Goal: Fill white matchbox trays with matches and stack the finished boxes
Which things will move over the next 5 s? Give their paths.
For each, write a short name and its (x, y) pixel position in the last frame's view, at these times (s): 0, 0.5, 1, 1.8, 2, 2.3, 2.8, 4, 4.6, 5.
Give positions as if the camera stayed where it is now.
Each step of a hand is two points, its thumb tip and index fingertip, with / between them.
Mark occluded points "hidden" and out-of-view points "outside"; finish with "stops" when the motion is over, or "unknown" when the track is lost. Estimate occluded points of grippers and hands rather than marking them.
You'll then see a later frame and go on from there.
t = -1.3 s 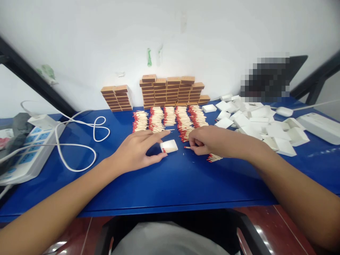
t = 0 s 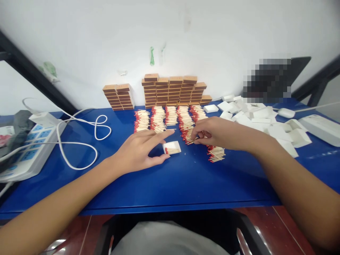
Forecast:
small bunch of red-tipped matches: hidden (191, 142) (191, 144) (190, 147) (186, 145) (177, 148) (176, 149) (172, 151) hidden hidden
right hand: (197, 141)/(196, 143) (198, 142)/(200, 145) (201, 146)/(203, 148) (199, 148)/(202, 149) (193, 146)/(194, 148) (182, 148)/(184, 149) (179, 148)/(180, 151) (174, 155)/(174, 157) (196, 143)/(196, 144) (194, 141)/(193, 142)

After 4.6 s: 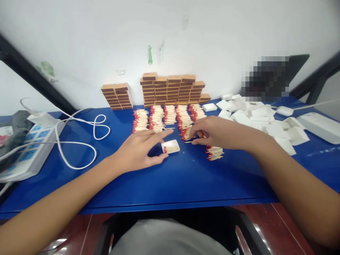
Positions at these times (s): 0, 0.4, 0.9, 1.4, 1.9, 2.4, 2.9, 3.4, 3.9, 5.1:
small bunch of red-tipped matches: hidden (189, 139) (189, 140) (189, 140) (189, 140) (187, 142) (182, 136) (173, 145) hidden hidden
right hand: (194, 141)/(195, 143) (193, 140)/(192, 141) (194, 139)/(192, 142) (194, 140)/(191, 141) (194, 139)/(194, 142) (190, 140)/(194, 143) (184, 136)/(190, 139) (175, 144)/(176, 147) (193, 137)/(192, 140) (191, 138)/(186, 139)

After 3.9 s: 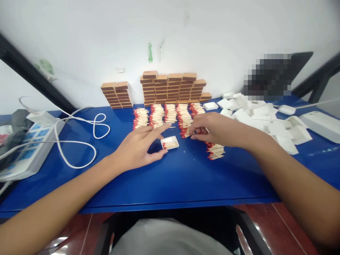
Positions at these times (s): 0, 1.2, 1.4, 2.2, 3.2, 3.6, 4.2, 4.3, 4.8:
small bunch of red-tipped matches: hidden (189, 138) (188, 138) (188, 139) (172, 144) hidden hidden hidden hidden
small bunch of red-tipped matches: hidden hidden hidden hidden hidden (187, 132) (186, 138) (187, 140) (182, 138)
right hand: (193, 136)/(192, 139) (191, 137)/(186, 138) (192, 137)/(185, 137) (192, 138)/(192, 141) (179, 138)/(178, 140) (194, 133)/(196, 135) (196, 140)/(198, 142) (196, 141)/(198, 142) (188, 138)/(191, 141)

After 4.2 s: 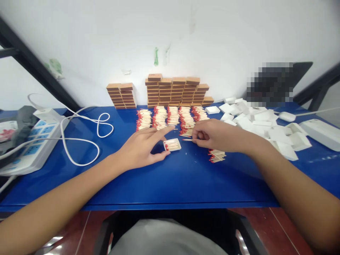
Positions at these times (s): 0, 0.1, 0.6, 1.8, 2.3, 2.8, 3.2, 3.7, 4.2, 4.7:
small bunch of red-tipped matches: (188, 140) (189, 142) (185, 140) (174, 147) hidden hidden hidden hidden hidden hidden
small bunch of red-tipped matches: hidden hidden hidden hidden (191, 134) (191, 137) (192, 139) (186, 139) (185, 139) (181, 137)
right hand: (198, 143)/(199, 144) (198, 143)/(200, 144) (190, 140)/(193, 143) (178, 144)/(179, 146) (194, 128)/(197, 132) (195, 137)/(196, 138) (194, 138)/(198, 142) (188, 137)/(190, 139) (188, 138)/(192, 142) (181, 137)/(186, 139)

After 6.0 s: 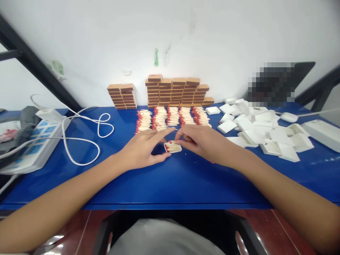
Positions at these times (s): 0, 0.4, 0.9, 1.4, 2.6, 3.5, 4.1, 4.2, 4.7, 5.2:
small bunch of red-tipped matches: hidden hidden (190, 136) (189, 139) (188, 141) (176, 143) (174, 145) (174, 145) (173, 146) hidden
right hand: (177, 142)/(179, 143) (178, 141)/(177, 141) (192, 137)/(193, 140) (192, 135)/(194, 138) (192, 141)/(196, 143) (180, 144)/(183, 146) (176, 145)/(178, 146) (176, 145)/(178, 145) (178, 143)/(178, 146) (183, 140)/(178, 143)

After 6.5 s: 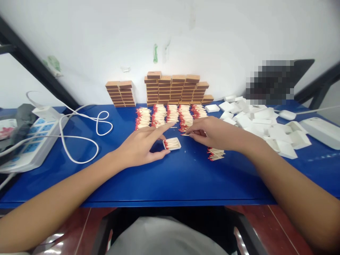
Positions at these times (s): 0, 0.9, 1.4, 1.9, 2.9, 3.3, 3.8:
small bunch of red-tipped matches: hidden (185, 137) (177, 139) (173, 144) hidden hidden hidden

